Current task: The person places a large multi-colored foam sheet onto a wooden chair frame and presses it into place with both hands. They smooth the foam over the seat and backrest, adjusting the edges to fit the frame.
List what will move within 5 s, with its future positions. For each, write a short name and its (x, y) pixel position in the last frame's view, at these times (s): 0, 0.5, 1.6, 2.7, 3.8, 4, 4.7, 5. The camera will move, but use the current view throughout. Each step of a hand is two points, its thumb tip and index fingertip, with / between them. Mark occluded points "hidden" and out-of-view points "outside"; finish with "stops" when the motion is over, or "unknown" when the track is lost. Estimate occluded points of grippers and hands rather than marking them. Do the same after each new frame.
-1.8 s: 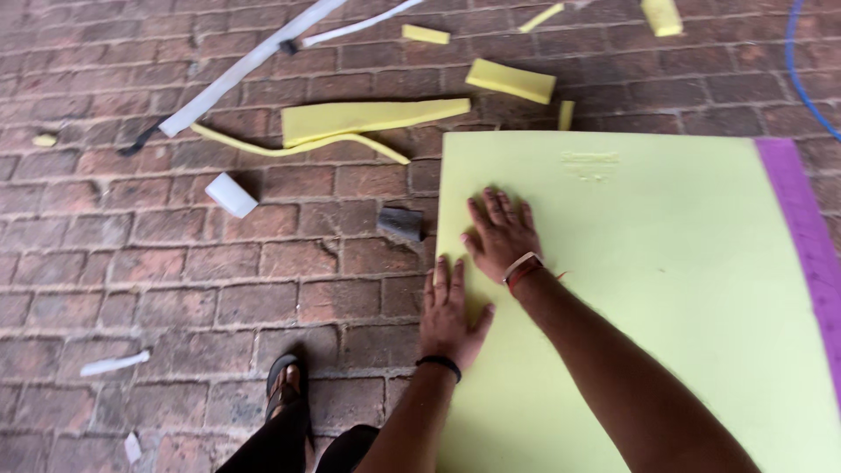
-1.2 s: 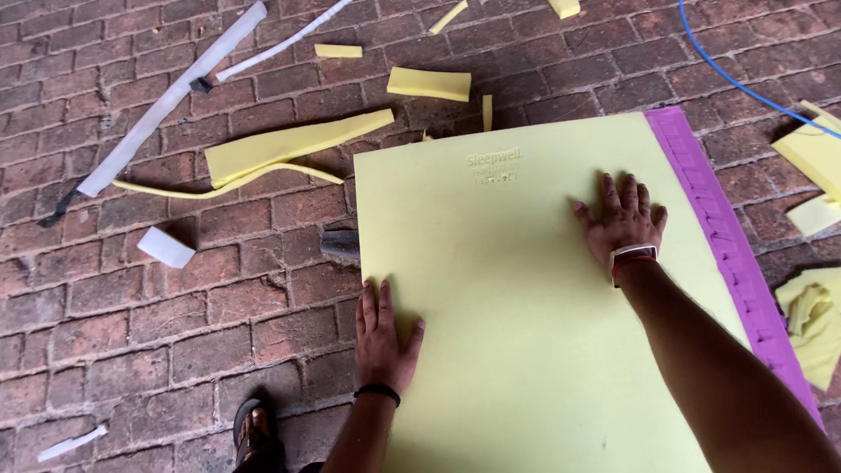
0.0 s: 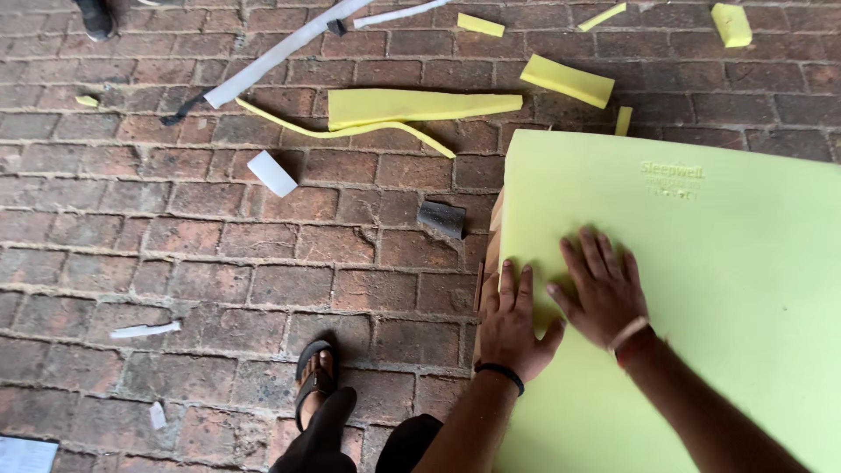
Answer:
large yellow foam sheet with purple and pink sections: (710, 322) (694, 306) (709, 394) (673, 470) outside outside outside outside
left hand: (559, 323)/(523, 267) (553, 332)/(539, 272) (589, 360)/(582, 295) (591, 390)/(603, 324) (567, 433)/(607, 402) (580, 435)/(616, 397) outside/(622, 448) outside/(623, 448)
right hand: (545, 284)/(563, 233) (506, 302)/(531, 248) outside/(628, 437) (539, 452)/(621, 442) outside outside outside outside

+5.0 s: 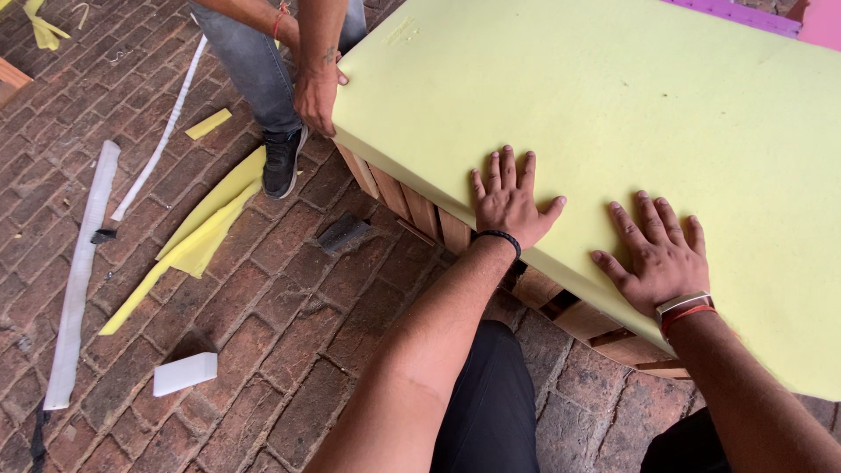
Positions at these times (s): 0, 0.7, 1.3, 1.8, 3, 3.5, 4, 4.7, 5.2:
large yellow foam sheet with purple and pink sections: (637, 118) (638, 114) (633, 106) (635, 106) (591, 109) (566, 109) (563, 105) (567, 104) (588, 121)
left hand: (561, 199)/(527, 150) (563, 199)/(530, 149) (565, 197)/(530, 146) (568, 195)/(532, 145) (403, 152)/(377, 156) (379, 123)/(351, 145) (357, 130)/(347, 149) (350, 115)/(327, 125) (340, 125)/(352, 133)
right hand: (595, 255)/(613, 203) (597, 255)/(617, 204) (596, 252)/(616, 200) (600, 252)/(618, 199) (566, 226)/(600, 171) (471, 202)/(493, 142) (474, 212)/(489, 148) (465, 211)/(484, 147) (465, 216)/(485, 154)

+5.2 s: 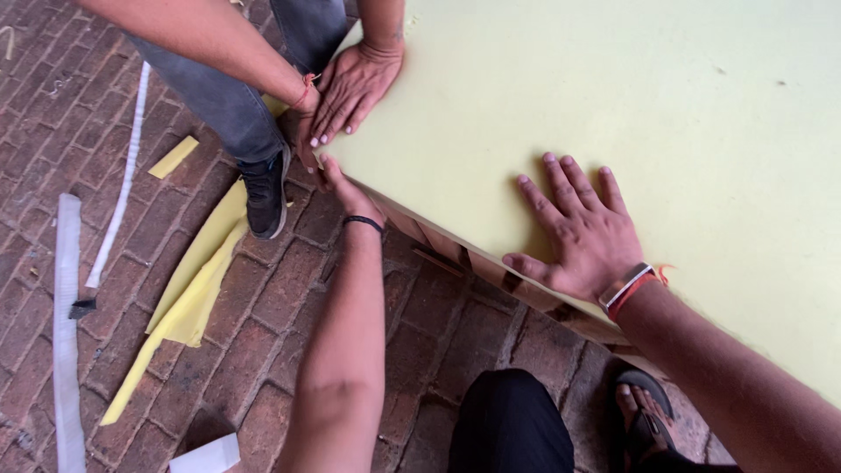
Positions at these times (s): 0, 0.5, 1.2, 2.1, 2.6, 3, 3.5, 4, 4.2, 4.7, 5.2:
large yellow foam sheet with purple and pink sections: (657, 112) (662, 146) (714, 199) (800, 201) outside outside outside outside outside outside outside
left hand: (324, 152)/(338, 150) (360, 162)/(332, 167) (574, 205)/(549, 146) outside outside outside outside outside outside outside outside
right hand: (508, 261)/(522, 175) (509, 255)/(524, 180) (629, 323)/(669, 255) outside outside outside outside outside outside outside outside

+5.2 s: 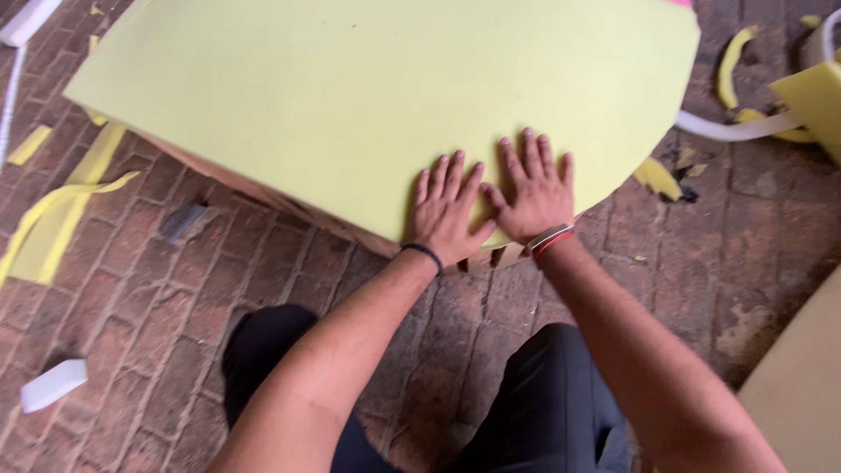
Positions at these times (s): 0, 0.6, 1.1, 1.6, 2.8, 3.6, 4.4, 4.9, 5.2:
large yellow foam sheet with purple and pink sections: (388, 79) (378, 78) (392, 82) (363, 58) (364, 50) (388, 56) (374, 65) (367, 48) (392, 25)
left hand: (493, 222)/(478, 160) (494, 224)/(482, 168) (429, 230)/(425, 179) (430, 212)/(425, 160) (398, 199)/(378, 138) (541, 208)/(547, 160) (544, 208)/(547, 171) (593, 73)/(592, 38) (597, 56)/(594, 48)
right hand: (482, 185)/(505, 136) (490, 185)/(512, 138) (394, 217)/(417, 169) (393, 202)/(422, 154) (357, 186)/(382, 133) (561, 186)/(592, 159) (679, 104)/(652, 131) (676, 116)/(655, 141) (643, 60)/(669, 44)

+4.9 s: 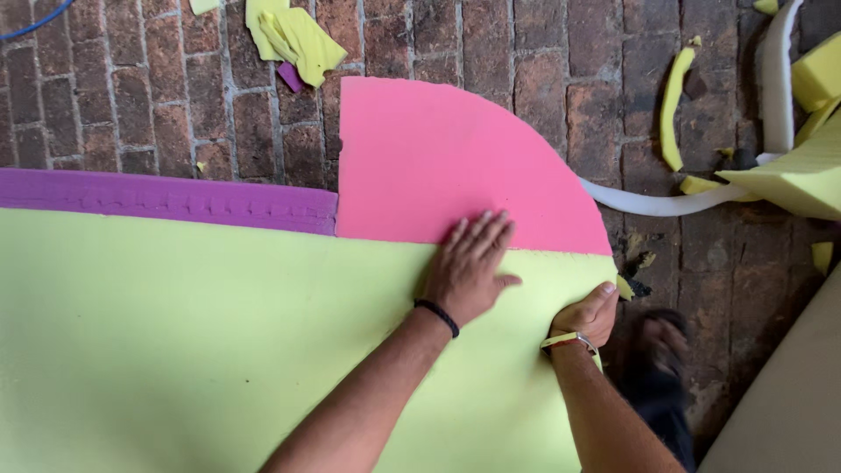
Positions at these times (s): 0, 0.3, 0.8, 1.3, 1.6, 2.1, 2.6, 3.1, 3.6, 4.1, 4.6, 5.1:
large yellow foam sheet with purple and pink sections: (256, 348) (273, 347) (275, 347) (262, 309) (235, 245) (259, 326) (200, 315) (203, 315) (74, 306) (72, 304) (55, 306) (32, 317)
left hand: (514, 281)/(501, 227) (512, 252)/(506, 230) (501, 243)/(503, 231) (437, 141)/(428, 92) (443, 147)/(433, 96) (342, 170)/(328, 135) (293, 208)/(287, 180) (223, 192)/(208, 158) (143, 219)/(103, 206) (134, 227)/(108, 208) (36, 315)/(17, 328) (28, 354)/outside
right hand: (611, 284)/(595, 282) (565, 276)/(590, 247) (512, 253)/(512, 236) (453, 128)/(488, 107) (454, 131)/(488, 108) (416, 134)/(453, 93) (268, 217)/(287, 169) (251, 188)/(272, 134) (43, 205)/(19, 147) (49, 204)/(23, 147) (24, 208)/outside (25, 282)/(17, 250)

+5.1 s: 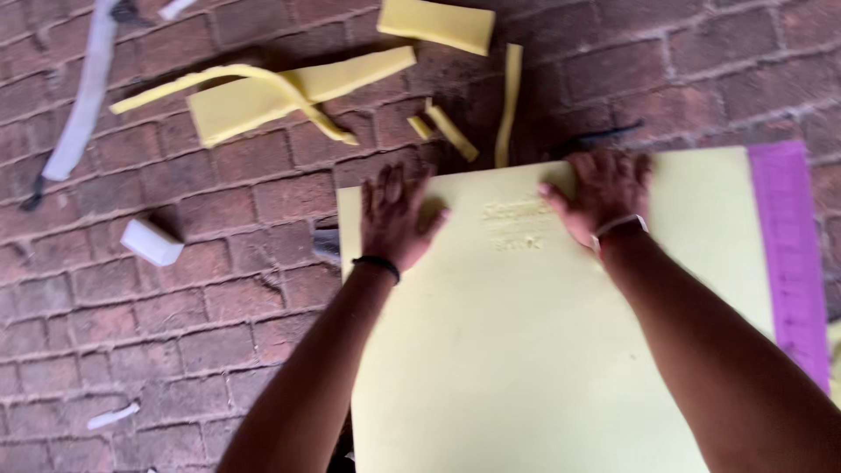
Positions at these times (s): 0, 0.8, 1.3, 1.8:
large yellow foam sheet with purple and pink sections: (578, 368) outside outside outside
left hand: (457, 218)/(439, 167) (426, 193)/(402, 149) outside/(483, 455) outside
right hand: (543, 191)/(575, 159) (554, 355)/(598, 313) outside outside

